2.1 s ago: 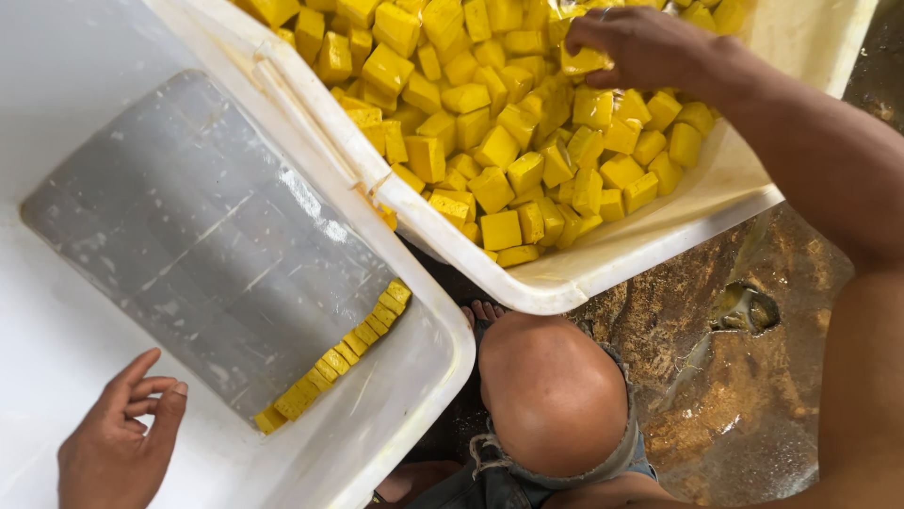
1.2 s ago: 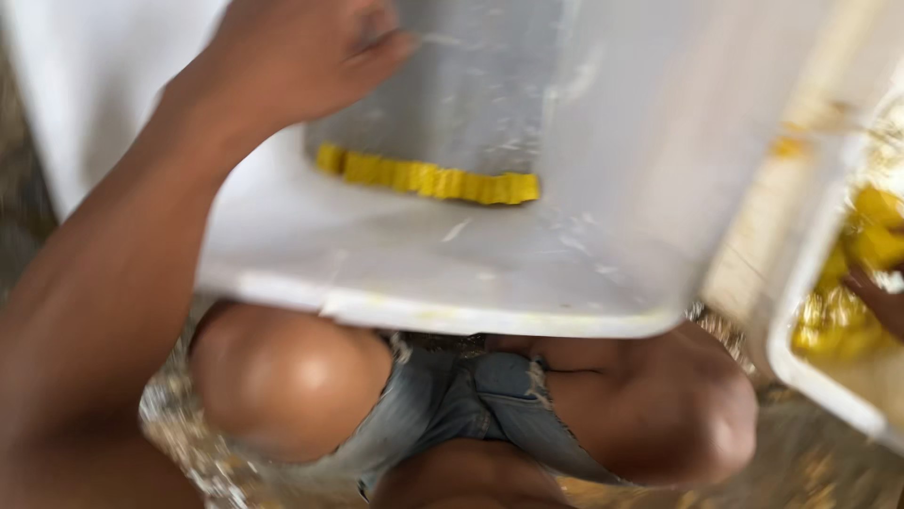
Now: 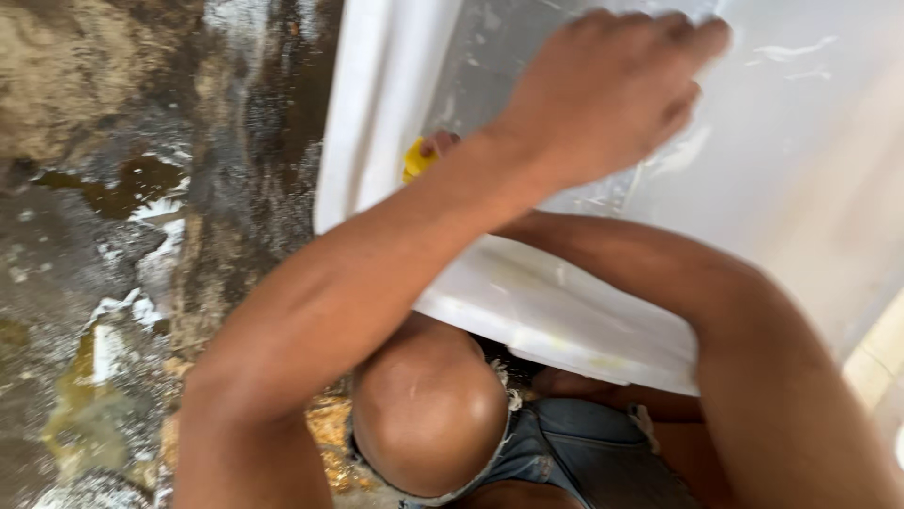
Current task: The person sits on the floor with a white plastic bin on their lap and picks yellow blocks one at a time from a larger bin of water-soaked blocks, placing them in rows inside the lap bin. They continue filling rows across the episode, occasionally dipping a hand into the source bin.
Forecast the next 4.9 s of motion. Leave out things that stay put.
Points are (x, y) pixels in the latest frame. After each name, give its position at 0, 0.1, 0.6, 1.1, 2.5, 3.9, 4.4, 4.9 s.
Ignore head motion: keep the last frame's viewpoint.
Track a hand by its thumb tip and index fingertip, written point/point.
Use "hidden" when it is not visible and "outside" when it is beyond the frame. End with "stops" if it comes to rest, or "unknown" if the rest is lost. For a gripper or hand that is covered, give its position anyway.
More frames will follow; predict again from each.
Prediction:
bunch of yellow blocks: (420, 158) (420, 172) (417, 172) (414, 164) hidden (442, 193) stops
left hand: (673, 93)/(699, 50) (674, 103)/(711, 58) (650, 176)/(657, 157) (632, 156)/(630, 139) (618, 121)/(619, 102) (623, 136)/(660, 95) (608, 237)/(644, 197) (568, 202)/(581, 160)
right hand: (439, 202)/(436, 172) (429, 195)/(429, 169) (417, 190)/(414, 156) (410, 178)/(408, 154) (434, 217)/(428, 191) (631, 199)/(632, 142) (899, 327)/outside outside

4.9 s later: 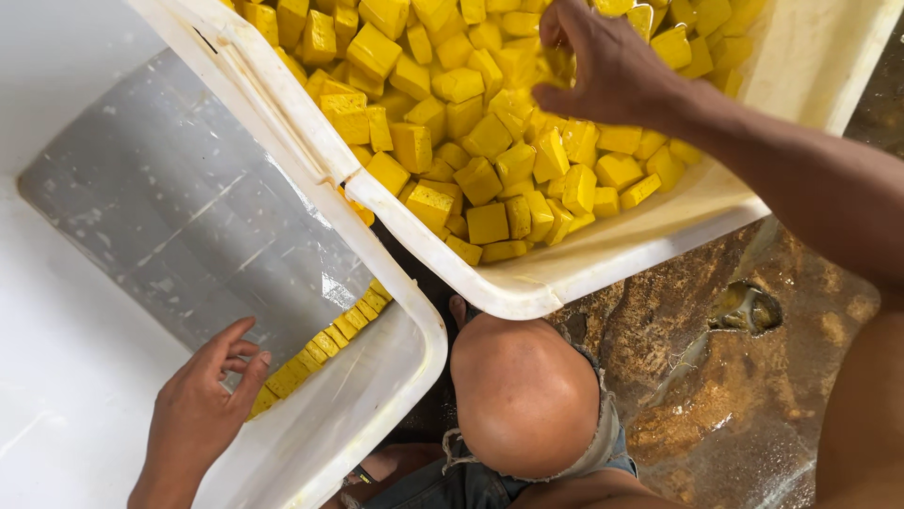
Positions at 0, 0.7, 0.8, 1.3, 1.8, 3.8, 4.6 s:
bunch of yellow blocks: (557, 65) (508, 101) (514, 86) (482, 118) (444, 13) hidden (352, 285)
left hand: (266, 359)/(249, 321) (275, 360)/(255, 327) (273, 361)/(252, 328) (271, 360)/(253, 327) (270, 354)/(252, 324) (222, 385)/(225, 374) (273, 359)/(269, 349)
right hand: (532, 105)/(544, 46) (514, 122)/(509, 71) (516, 109)/(518, 53) (482, 149)/(500, 80) (448, 62)/outside unknown

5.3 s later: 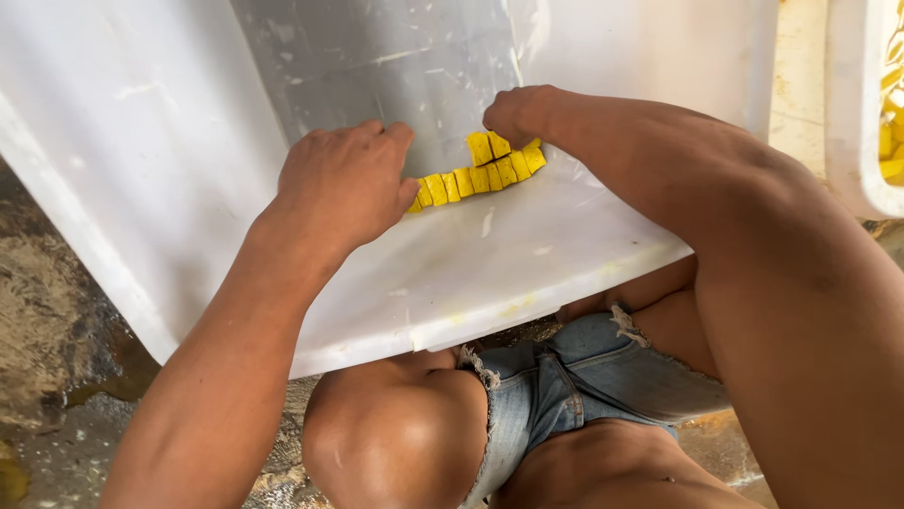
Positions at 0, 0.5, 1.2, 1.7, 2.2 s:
left hand: (407, 189)/(387, 160) (387, 205)/(388, 146) (314, 164)/(289, 127) (298, 173)/(272, 137) (288, 180)/(265, 142)
right hand: (515, 150)/(504, 136) (411, 66)/(387, 33) outside outside outside

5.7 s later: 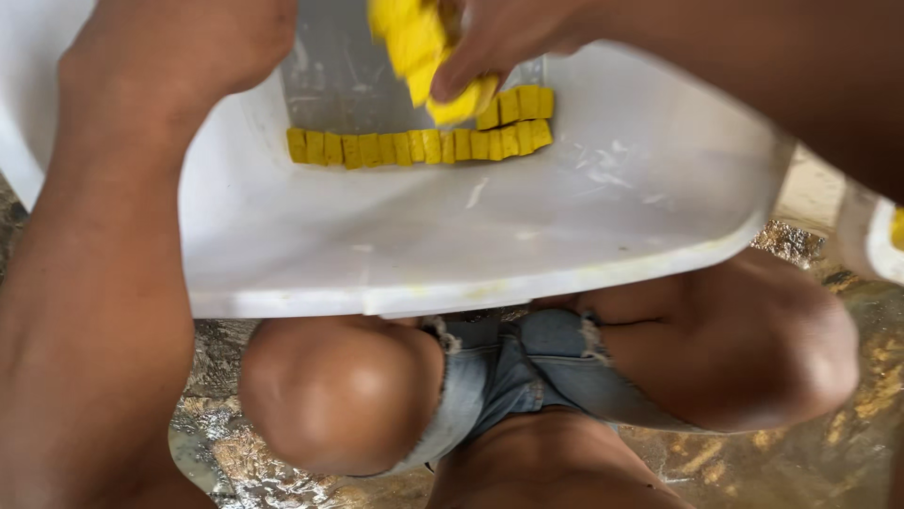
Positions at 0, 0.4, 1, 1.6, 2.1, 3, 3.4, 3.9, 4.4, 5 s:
bunch of yellow blocks: (428, 57) (445, 97) (443, 114) (455, 110) stops
right hand: (456, 101)/(442, 52) (456, 117)/(416, 68) (410, 163)/(404, 119) (493, 59)/(473, 44) outside outside outside outside outside outside

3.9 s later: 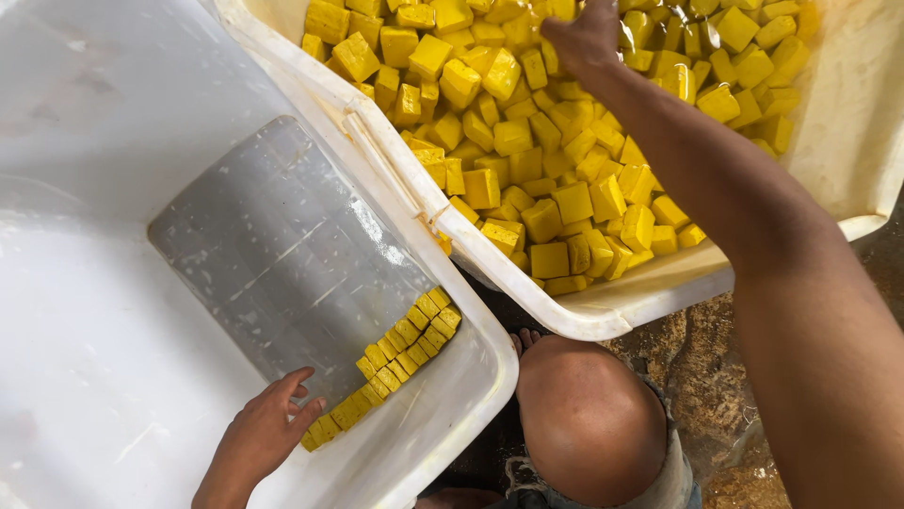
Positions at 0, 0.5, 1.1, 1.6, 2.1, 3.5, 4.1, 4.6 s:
bunch of yellow blocks: (557, 10) (536, 24) (527, 28) (531, 13) (544, 32) hidden (323, 382) (347, 387)
left hand: (322, 400)/(308, 373) (320, 402)/(305, 373) (322, 405)/(306, 374) (322, 403)/(305, 373) (317, 405)/(299, 376) (258, 379)/(243, 379) unknown
right hand: (541, 11)/outside (535, 10)/outside (529, 16)/(569, 8) (506, 10)/outside (538, 29)/(555, 36) unknown

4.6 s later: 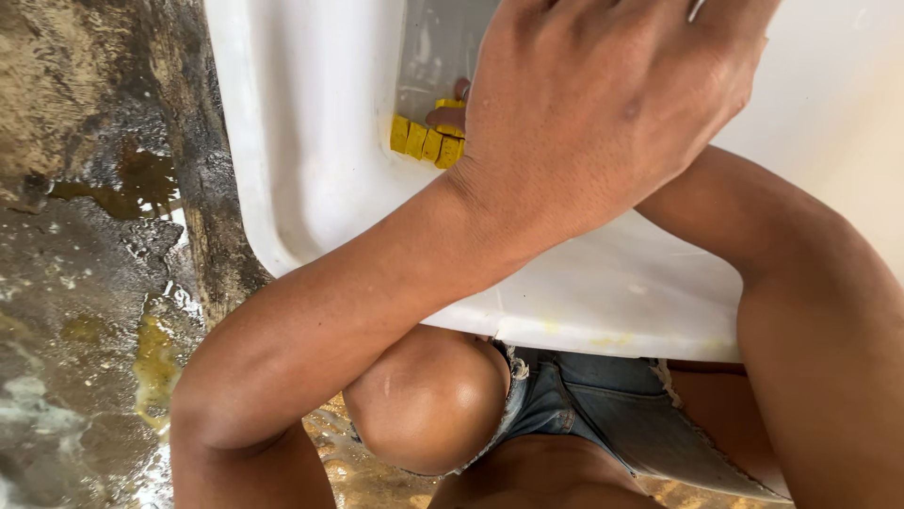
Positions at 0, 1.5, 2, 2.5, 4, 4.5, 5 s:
bunch of yellow blocks: (449, 116) (470, 109) stops
bunch of yellow blocks: hidden outside outside outside hidden hidden (459, 43)
left hand: outside (594, 26)/outside (560, 47)/(562, 10) (555, 42)/(556, 5) (586, 7)/outside outside outside
right hand: (481, 169)/(469, 140) outside unknown

